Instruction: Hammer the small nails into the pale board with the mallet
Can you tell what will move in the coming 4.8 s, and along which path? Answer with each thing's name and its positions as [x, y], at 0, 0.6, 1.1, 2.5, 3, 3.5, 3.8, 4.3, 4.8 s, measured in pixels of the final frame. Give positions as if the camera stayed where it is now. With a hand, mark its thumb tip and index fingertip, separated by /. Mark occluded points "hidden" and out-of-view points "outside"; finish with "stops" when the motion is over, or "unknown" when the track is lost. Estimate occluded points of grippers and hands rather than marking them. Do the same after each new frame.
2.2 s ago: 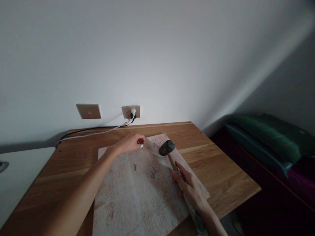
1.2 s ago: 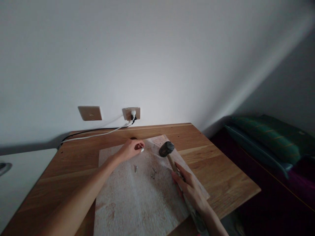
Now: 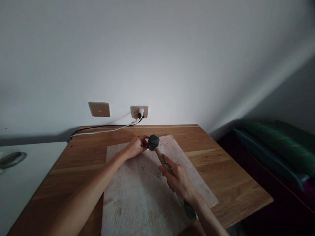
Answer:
black-headed mallet: [166, 166] [179, 172] hidden [181, 173] [181, 173] [176, 172] [165, 165] [162, 166] [161, 166]
small white piece of tape: [152, 152] [158, 156] hidden [144, 149] [144, 150] [144, 151] [143, 151] hidden hidden
left hand: [145, 149]/[152, 141] [155, 157]/[159, 155] [162, 170]/[163, 175] [143, 148]/[145, 148] [143, 149]/[147, 149] [141, 149]/[146, 147] [140, 150]/[147, 144] stops
right hand: [161, 166]/[158, 157] [176, 173]/[174, 164] unknown

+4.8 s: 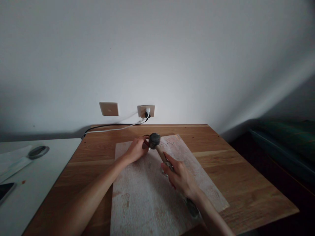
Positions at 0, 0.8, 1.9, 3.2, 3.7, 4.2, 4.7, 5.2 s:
black-headed mallet: [167, 164] [175, 172] [176, 172] [177, 172] [176, 169] [162, 164] stops
left hand: [145, 148]/[153, 142] [150, 168]/[153, 164] [142, 148]/[145, 149] [142, 149]/[147, 148] [143, 149]/[146, 147] [141, 150]/[147, 141] stops
right hand: [162, 164]/[159, 155] [172, 172]/[168, 164] [172, 172]/[170, 163] [172, 172]/[170, 163] [171, 169]/[168, 160] [156, 164]/[153, 157] [156, 164]/[154, 155] [157, 165]/[155, 156]

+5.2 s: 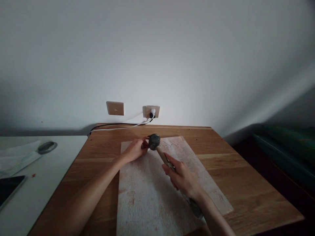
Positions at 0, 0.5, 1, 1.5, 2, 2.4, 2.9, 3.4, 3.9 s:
black-headed mallet: [167, 164] [171, 166] [189, 175] stops
left hand: [145, 149]/[152, 141] [145, 148]/[152, 140] [165, 165]/[170, 167] [159, 160]/[164, 163] [144, 148]/[145, 147] [144, 146]/[145, 145] stops
right hand: [163, 164]/[160, 155] [167, 166]/[164, 158] [186, 176]/[184, 167] stops

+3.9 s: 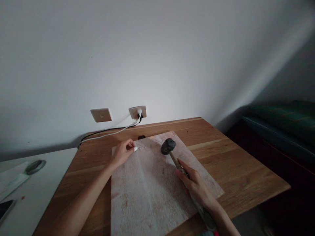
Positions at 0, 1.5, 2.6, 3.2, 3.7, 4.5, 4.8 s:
black-headed mallet: [180, 168] [180, 169] [163, 164] [150, 163] [150, 163] [182, 172] [181, 172]
small white piece of tape: [135, 149] [136, 151] hidden hidden hidden hidden [143, 159]
left hand: [135, 148]/[134, 148] [134, 150]/[136, 148] [131, 152]/[137, 150] [130, 152]/[136, 141] [130, 152]/[136, 142] [167, 176]/[163, 179] [141, 158]/[145, 158]
right hand: [176, 169]/[175, 161] [176, 169]/[175, 162] [157, 166]/[157, 155] [143, 164]/[140, 159] [144, 165]/[141, 159] [176, 175]/[176, 163] [176, 176]/[177, 164]

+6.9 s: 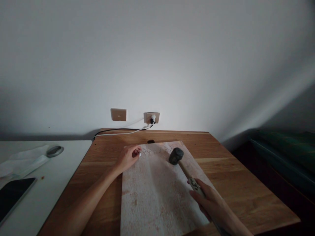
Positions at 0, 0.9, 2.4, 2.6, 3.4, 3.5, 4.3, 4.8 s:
black-headed mallet: [189, 178] [158, 168] [191, 183] [183, 187] [179, 185] [179, 185] [231, 175] [233, 172]
pale wooden board: [167, 185] [167, 185] [167, 185] [167, 185] [165, 182] [166, 181] [215, 172] [221, 167]
small white piece of tape: [140, 155] hidden [140, 156] [140, 156] [127, 145] [127, 144] [179, 141] [166, 152]
left hand: [138, 154]/[141, 152] [136, 155]/[140, 150] [138, 156]/[142, 148] [138, 155]/[142, 149] [128, 145]/[127, 145] [129, 145]/[127, 146] [178, 141]/[178, 140] [165, 151]/[166, 153]
right hand: [188, 188]/[187, 185] [155, 171]/[153, 170] [187, 184]/[183, 174] [178, 194]/[172, 183] [196, 221]/[200, 193] [195, 225]/[199, 194] [248, 199]/[242, 181] [249, 183]/[239, 183]

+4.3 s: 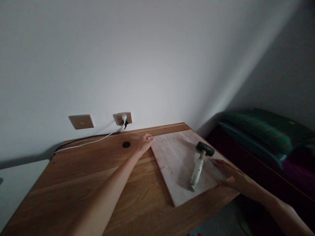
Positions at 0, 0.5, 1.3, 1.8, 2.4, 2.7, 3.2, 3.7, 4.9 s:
small white piece of tape: [154, 139] [139, 154] [139, 170] [139, 170] [139, 172] [139, 172] [140, 176] [140, 176] hidden
left hand: [153, 139]/[153, 138] [138, 153]/[140, 155] [138, 166]/[137, 166] [138, 167]/[137, 167] [139, 170]/[137, 168] [139, 170]/[136, 169] [142, 176]/[136, 169] [142, 175]/[137, 169] [135, 164]/[140, 160]
right hand: [217, 179]/[212, 163] [213, 166]/[207, 167] [148, 173]/[143, 168] [146, 176]/[140, 169] [146, 177]/[139, 169] [146, 176]/[140, 170] [147, 174]/[142, 172] [147, 175]/[141, 175] [152, 173]/[147, 172]

